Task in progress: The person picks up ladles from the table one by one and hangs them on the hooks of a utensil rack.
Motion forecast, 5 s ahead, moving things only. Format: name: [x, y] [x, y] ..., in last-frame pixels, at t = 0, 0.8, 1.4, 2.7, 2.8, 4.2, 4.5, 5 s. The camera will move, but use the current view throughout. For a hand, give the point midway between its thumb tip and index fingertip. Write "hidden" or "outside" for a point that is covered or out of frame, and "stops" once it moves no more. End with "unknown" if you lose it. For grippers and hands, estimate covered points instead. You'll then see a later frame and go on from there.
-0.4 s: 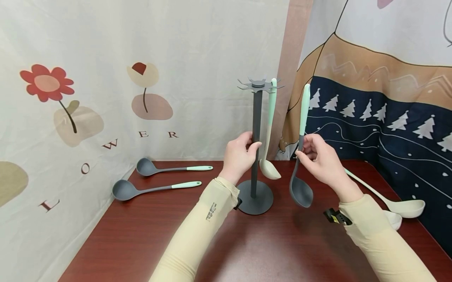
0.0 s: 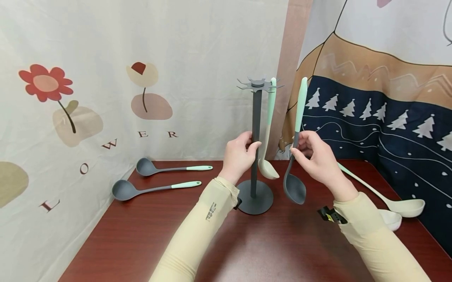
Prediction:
gray ladle with mint handle: [295, 143] [290, 141] [284, 141] [275, 144] [275, 144] [272, 141] stops
right hand: [289, 146] [283, 145] [278, 146] [269, 149] [269, 149] [276, 148] [280, 152] [290, 155]

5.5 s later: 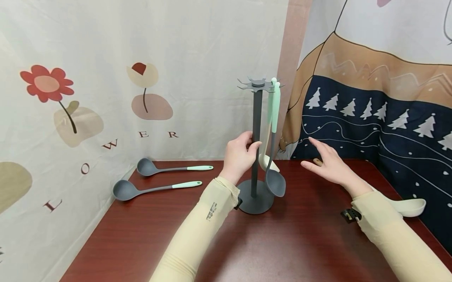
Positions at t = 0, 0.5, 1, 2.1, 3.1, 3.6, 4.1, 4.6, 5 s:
white ladle with wooden handle: [353, 193] [353, 193] [353, 193] [353, 193] [353, 193] hidden hidden hidden [339, 184]
right hand: [301, 151] [308, 151] [313, 156] [320, 167] unknown

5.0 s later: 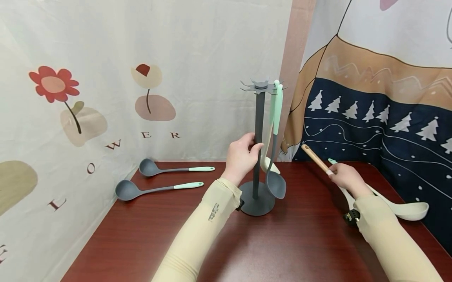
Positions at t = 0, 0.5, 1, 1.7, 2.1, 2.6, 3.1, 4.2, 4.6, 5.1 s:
white ladle with wooden handle: [341, 186] [333, 181] [325, 174] [317, 164] [313, 156] [309, 150] [302, 149] [288, 152] [286, 153] [283, 154]
right hand: [325, 175] [319, 169] [314, 164] [309, 154] [305, 148] [300, 144] [293, 146] [278, 150] [277, 150] [274, 150]

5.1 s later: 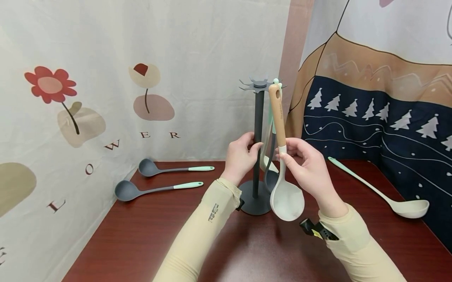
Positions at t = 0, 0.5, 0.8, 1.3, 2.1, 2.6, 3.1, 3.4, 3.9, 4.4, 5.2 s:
white ladle with wooden handle: [283, 154] [280, 155] [276, 156] [271, 156] [273, 151] [271, 148] [271, 149] [271, 149] [282, 129] stops
right hand: [274, 150] [270, 151] [267, 153] [264, 154] [264, 150] [263, 148] [264, 149] [266, 150] [274, 154] [287, 160] [319, 166]

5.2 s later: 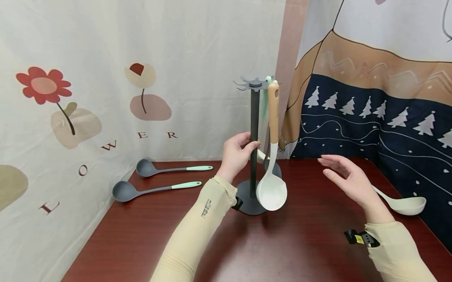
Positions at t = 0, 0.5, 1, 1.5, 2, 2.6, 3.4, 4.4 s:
right hand: [317, 165] [333, 167] [341, 166] [346, 169] unknown

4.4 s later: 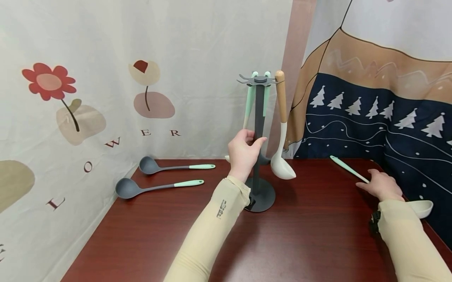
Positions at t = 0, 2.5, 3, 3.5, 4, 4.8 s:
cream ladle with mint handle: [369, 183] hidden hidden [367, 182] [358, 174] [345, 164]

